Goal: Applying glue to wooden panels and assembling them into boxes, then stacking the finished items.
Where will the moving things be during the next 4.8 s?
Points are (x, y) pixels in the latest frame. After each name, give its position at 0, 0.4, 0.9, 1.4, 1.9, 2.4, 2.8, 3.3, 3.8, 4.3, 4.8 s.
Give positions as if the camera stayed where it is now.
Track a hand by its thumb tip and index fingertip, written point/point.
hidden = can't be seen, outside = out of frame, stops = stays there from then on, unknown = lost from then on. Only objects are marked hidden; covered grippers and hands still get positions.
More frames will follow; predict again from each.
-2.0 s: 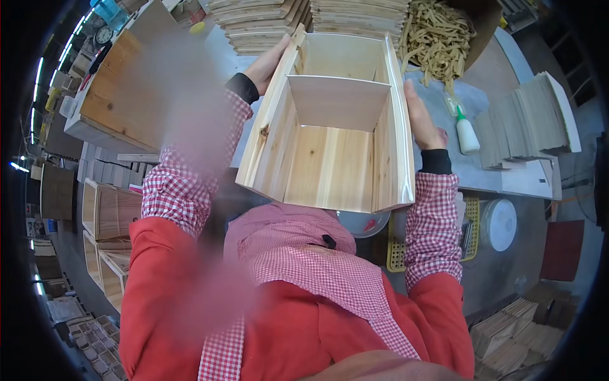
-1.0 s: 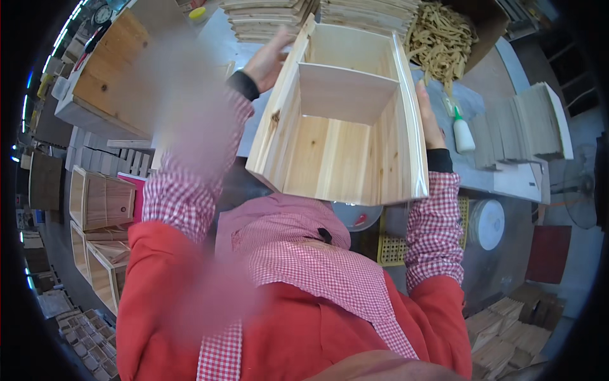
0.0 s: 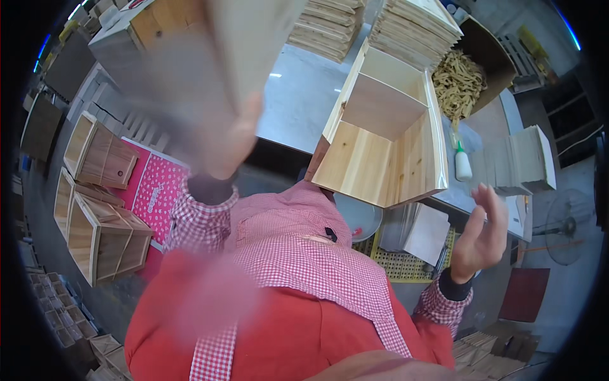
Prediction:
framed wooden panel with two knots: (249, 43) (449, 74) (406, 99) (397, 107) (393, 117) (405, 119) (399, 111) (397, 107) stops
tan rubber band: hidden hidden hidden hidden hidden hidden hidden (435, 112) (427, 183) (370, 181) (375, 143)
left hand: (253, 95)/(250, 68) (422, 121)/(437, 99) (332, 147)/(336, 102) (333, 145)/(342, 110) (312, 132)/(322, 107) (307, 134)/(312, 107) (277, 133)/(289, 118) (257, 95)/(259, 83) (397, 188)/(418, 175) (282, 158)/(265, 162) (273, 135)/(258, 141)
right hand: (485, 201)/(493, 185) (462, 143)/(460, 110) (430, 159)/(419, 131) (419, 155)/(410, 133) (417, 173)/(427, 149) (437, 188)/(447, 164) (419, 100)/(424, 101) (446, 111)/(448, 114) (413, 200)/(421, 193) (458, 203)/(454, 205) (470, 200)/(467, 212)

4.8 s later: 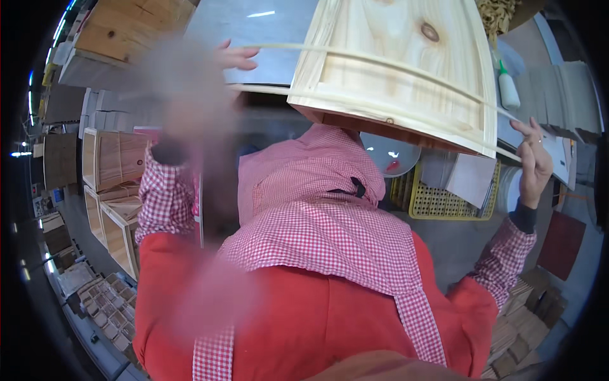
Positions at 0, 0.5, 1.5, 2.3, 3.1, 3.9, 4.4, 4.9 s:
tapered wooden box with divider: (395, 81) (395, 81) (395, 81) (395, 81) (373, 45) (400, 55) stops
framed wooden panel with two knots: (400, 52) (400, 52) (400, 52) (400, 52) (409, 14) outside (413, 19) (413, 19)
tan rubber band: (390, 65) (402, 52) (387, 40) (401, 4) outside outside stops
left hand: (245, 85)/(228, 99) (254, 82)/(231, 92) (290, 112)/(296, 103) (493, 129)/(493, 122) (400, 105)/(413, 73) (333, 120)/(334, 107) (278, 130)/(280, 115) (266, 70)/(266, 59)
right hand: (525, 144)/(520, 159) (522, 144)/(522, 157) (457, 99)/(469, 88) outside outside (342, 68)/(302, 28) (518, 80)/(520, 83) (478, 75)/(481, 79)

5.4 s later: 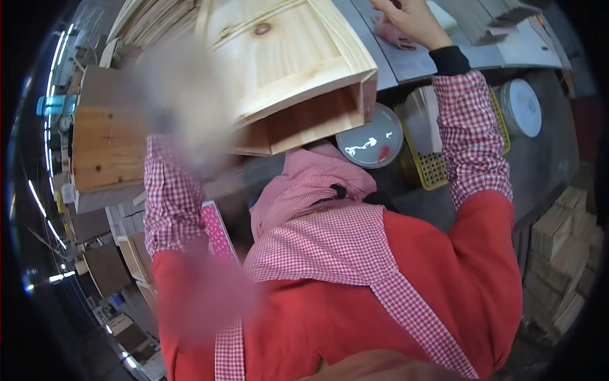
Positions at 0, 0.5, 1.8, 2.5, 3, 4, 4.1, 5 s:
tapered wooden box with divider: (281, 81) (281, 65) (281, 65) (281, 65) (281, 65) (284, 56) (281, 56) (197, 47)
framed wooden panel with two knots: (266, 43) (262, 39) (262, 39) (262, 39) (262, 39) (272, 38) (270, 36) (213, 68)
tan rubber band: (257, 20) (257, 20) (257, 20) (257, 20) (257, 20) (257, 20) (257, 20) (228, 94)
tan rubber band: hidden hidden outside (296, 123) (321, 139) (288, 88) (288, 88) (261, 118)
left hand: (186, 52)/(208, 49) (211, 175)/(215, 169) (155, 135)/(126, 112) (198, 171)/(193, 173) (254, 172)/(259, 156) (215, 22)/(225, 35) (218, 20)/(226, 35) (150, 94)/(169, 86)
right hand: (368, 7)/(370, 0) outside outside (434, 85)/(446, 95) (389, 109)/(393, 108) outside outside (255, 38)/outside

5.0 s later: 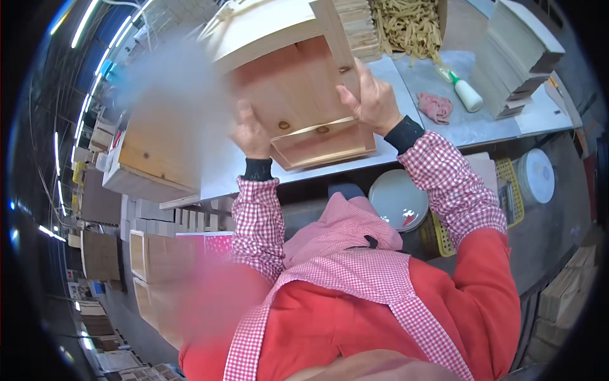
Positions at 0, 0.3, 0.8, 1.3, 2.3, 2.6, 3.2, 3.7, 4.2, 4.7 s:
tapered wooden box with divider: (295, 81) (301, 89) (337, 79) (313, 97) (338, 84) (338, 84) (314, 80) (315, 88) (301, 89) (285, 128)
framed wooden panel with two knots: (303, 103) (305, 114) (323, 105) (314, 106) hidden hidden hidden hidden hidden (335, 103)
tan rubber band: (312, 128) (312, 139) (311, 144) (318, 124) (317, 137) (340, 125) stops
left hand: (244, 103)/(254, 105) (238, 118)/(243, 118) (330, 49)/(333, 30) (336, 36)/(333, 24) (256, 92)/(260, 103) (242, 35)/(255, 38) (208, 74)/(225, 76) (246, 19)/(265, 28) (229, 22)/(247, 33) (213, 51)/(227, 59)
right hand: (341, 90)/(355, 59) (344, 107)/(354, 78) (360, 72)/(361, 82) (393, 90)/(390, 99) (364, 16)/(366, 15) (378, 24)/(381, 26) outside/(332, 3) outside/(332, 6) outside (412, 60)/(418, 64)

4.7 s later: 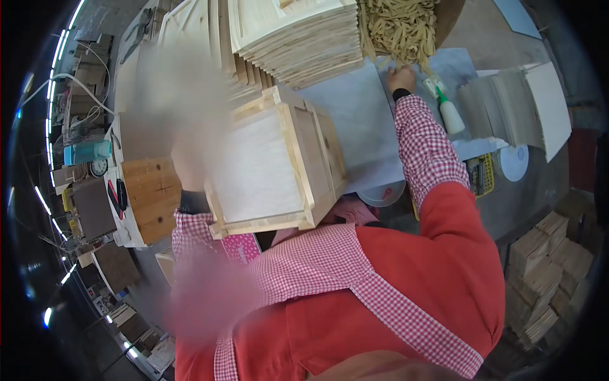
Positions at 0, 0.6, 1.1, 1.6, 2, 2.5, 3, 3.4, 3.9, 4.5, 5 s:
tapered wooden box with divider: (271, 162) (272, 147) (271, 160) (271, 160) (271, 160) (271, 160) (271, 160) (267, 165) (274, 154) (281, 153) (273, 161)
tan rubber band: (325, 152) hidden hidden hidden hidden hidden hidden hidden hidden (288, 196) (280, 194)
tan rubber band: hidden (381, 96) (211, 194) (234, 146) (254, 213) (292, 142) (297, 125) (300, 146) (304, 174) (286, 204) (258, 196)
left hand: (179, 132)/(194, 123) (184, 123)/(196, 110) (215, 207)/(205, 189) (192, 168)/(183, 171) (219, 233)/(203, 228) (218, 222)/(218, 209) (265, 219)/(246, 189) (305, 211)/(284, 175) (304, 205)/(284, 173) (189, 112)/(209, 117) (199, 157)/(214, 151)
right hand: (395, 65)/(401, 68) (386, 72)/(393, 77) (234, 209)/(235, 198) (323, 131)/(351, 124) (334, 216)/(353, 214) (336, 200)/(334, 190) (325, 176)/(323, 169) (277, 183)/(288, 166) (329, 232)/(326, 227) (297, 198)/(304, 192) (294, 152)/(311, 138)

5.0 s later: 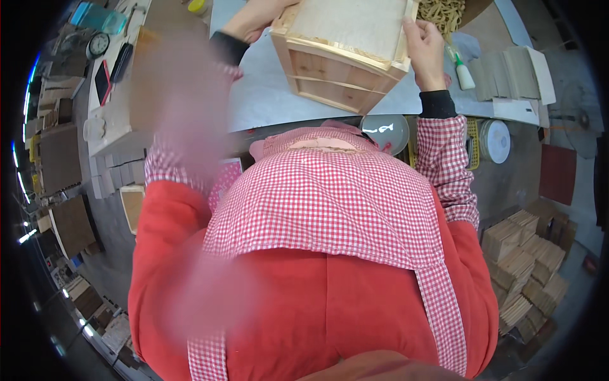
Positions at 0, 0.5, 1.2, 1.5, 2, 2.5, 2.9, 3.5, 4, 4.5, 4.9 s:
tapered wooden box with divider: (343, 46) (321, 41) (359, 47) (363, 49) (362, 50) (360, 52) (318, 45) (306, 71) (294, 73) (303, 60) (304, 62)
tan rubber band: (335, 83) (351, 80) hidden hidden hidden hidden (349, 79) (326, 75) (298, 67) (306, 52) hidden
tan rubber band: (328, 101) (367, 91) (373, 81) (366, 93) (358, 98) (356, 100) (370, 89) (386, 95) (362, 75) (366, 58) (366, 58)
tan rubber band: (338, 57) (321, 65) hidden hidden hidden hidden hidden hidden (224, 77) (245, 46) (247, 47)
left hand: outside/(312, 0) (271, 15)/(275, 18) (405, 64)/(417, 38) (406, 61)/(416, 39) (409, 62)/(417, 40) (408, 62)/(416, 38) (372, 22)/(374, 2) (202, 27)/(207, 17) (211, 37)/(222, 38) (309, 31)/(293, 12) (348, 47)/(332, 24)
right hand: (408, 17)/(407, 22) (391, 2)/(392, 10) (385, 73)/(390, 78) (383, 92)/(386, 95) (373, 106)/(378, 105) (374, 106)/(379, 101) (368, 96)/(370, 88) (390, 72)/(391, 63) (364, 32)/(375, 29) (364, 26)/(375, 15) (365, 27)/(374, 13)

